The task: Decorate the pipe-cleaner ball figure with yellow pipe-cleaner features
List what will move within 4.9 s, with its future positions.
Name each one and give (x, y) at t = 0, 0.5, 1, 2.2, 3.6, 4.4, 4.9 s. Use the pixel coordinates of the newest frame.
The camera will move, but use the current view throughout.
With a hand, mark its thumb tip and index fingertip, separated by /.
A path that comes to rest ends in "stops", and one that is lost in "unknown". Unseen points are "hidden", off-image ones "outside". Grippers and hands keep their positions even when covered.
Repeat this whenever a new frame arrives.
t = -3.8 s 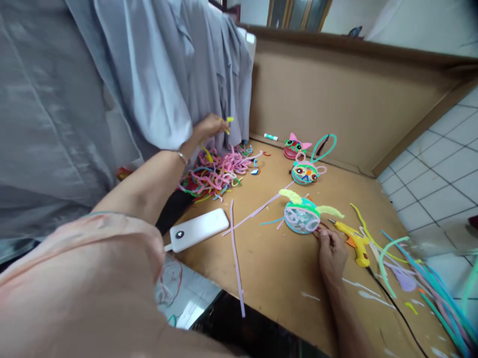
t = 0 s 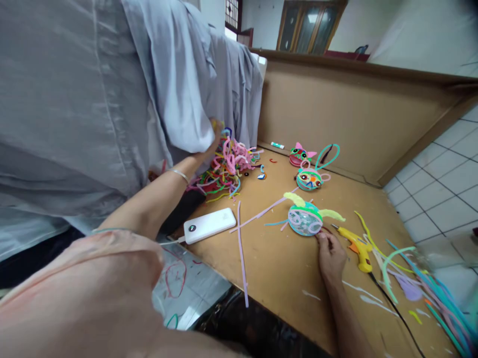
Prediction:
yellow pipe cleaner: (214, 124) (215, 137) (216, 150) (259, 194) (271, 244) (272, 240) (284, 246)
tangle of colorful pipe cleaners: (226, 164) (228, 171) (229, 177) stops
right hand: (323, 233)/(318, 234) (322, 233)/(317, 235) (321, 233)/(317, 234) (331, 235)/(326, 243) (273, 251)/(274, 254) (274, 248)/(271, 252) (333, 280)/(329, 301)

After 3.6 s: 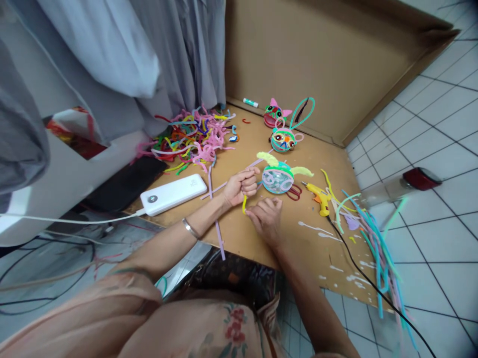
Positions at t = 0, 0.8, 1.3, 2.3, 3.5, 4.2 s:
yellow pipe cleaner: (244, 205) (246, 201) (257, 205) (257, 183) (256, 186) (252, 183)
left hand: (253, 173)/(257, 174) (251, 172)/(255, 171) (247, 169)/(251, 171) (257, 170)/(261, 174) (258, 174)/(261, 187) (248, 159)/(249, 175)
right hand: (247, 211)/(248, 214) (247, 208)/(245, 212) (299, 226)/(294, 242) (274, 180)/(267, 182) (259, 192)/(254, 201) (259, 185)/(255, 191)

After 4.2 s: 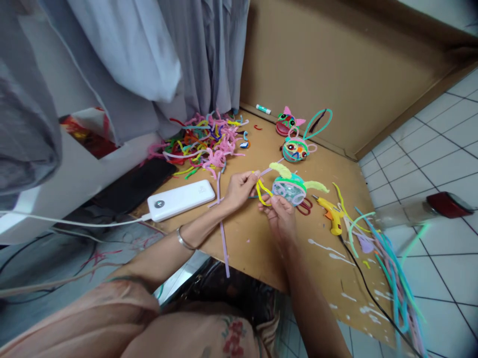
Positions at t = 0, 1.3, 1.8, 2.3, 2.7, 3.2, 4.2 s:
left hand: (262, 171)/(260, 186) (256, 164)/(257, 180) (265, 176)/(269, 180) (264, 176)/(273, 180) (262, 172)/(262, 182) (264, 174)/(264, 180) (260, 170)/(259, 185)
right hand: (271, 198)/(266, 204) (267, 207)/(264, 209) (266, 203)/(262, 203) (267, 204)/(261, 202) (273, 201)/(267, 203) (276, 200)/(272, 203) (265, 202)/(259, 197)

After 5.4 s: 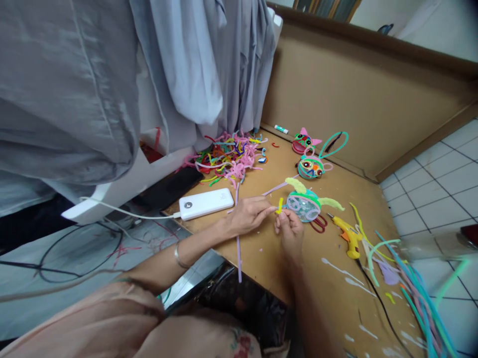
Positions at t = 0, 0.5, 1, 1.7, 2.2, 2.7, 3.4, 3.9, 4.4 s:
yellow pipe cleaner: (280, 206) (292, 209) (293, 208) (289, 177) (285, 151) (339, 175) (281, 141) (330, 235) (336, 261)
curved yellow pipe cleaner: hidden hidden hidden hidden (268, 150) (319, 154) (263, 176) stops
short yellow pipe cleaner: hidden hidden hidden hidden hidden hidden (218, 147) (228, 90) (258, 147)
left hand: (275, 208)/(269, 218) (223, 170)/(219, 166) unknown

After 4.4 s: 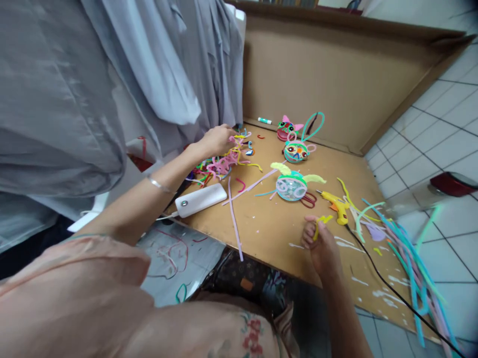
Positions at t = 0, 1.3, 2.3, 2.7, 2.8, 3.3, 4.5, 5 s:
yellow pipe cleaner: (320, 225) (314, 237) (276, 206) (276, 214) (274, 214) (268, 220) (266, 229) (273, 236)
left hand: (240, 144)/(242, 140) (323, 224)/(315, 227) (263, 195)/(263, 195) (268, 200)/(266, 205) (266, 201)/(264, 205) (265, 203)/(260, 208) (261, 212)/(260, 218) (260, 197)/(258, 203)
right hand: (313, 218)/(308, 221) (308, 234)/(299, 238) (297, 232)/(296, 235) (287, 218)/(283, 221) (284, 218)/(282, 220) (276, 229)/(278, 229) (274, 237)/(283, 235) (277, 239)/(280, 235)

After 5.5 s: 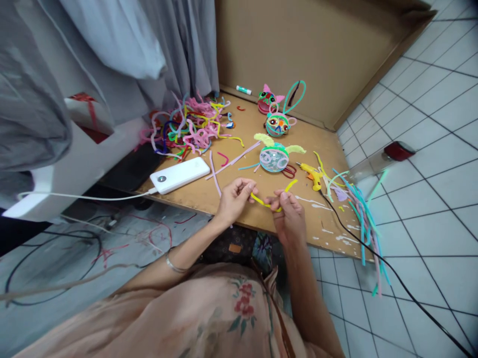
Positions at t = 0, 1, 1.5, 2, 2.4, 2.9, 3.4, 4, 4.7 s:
yellow pipe cleaner: (270, 205) (272, 188) (271, 193) (269, 189) (270, 192) (270, 197) (267, 195) (270, 204) (266, 196)
left hand: (258, 185)/(254, 187) (262, 186)/(261, 192) (264, 192)/(265, 196) (265, 187)/(263, 192) (265, 188)/(261, 193) (266, 198)/(263, 203) (272, 193)/(265, 198) (266, 204)/(264, 208) (272, 191)/(262, 200)
right hand: (281, 193)/(274, 196) (280, 196)/(272, 197) (278, 197)/(275, 202) (275, 197)/(269, 200) (278, 196)/(272, 200) (275, 197)/(272, 202) (268, 202)/(263, 211) (272, 204)/(269, 207) (268, 204)/(263, 210)

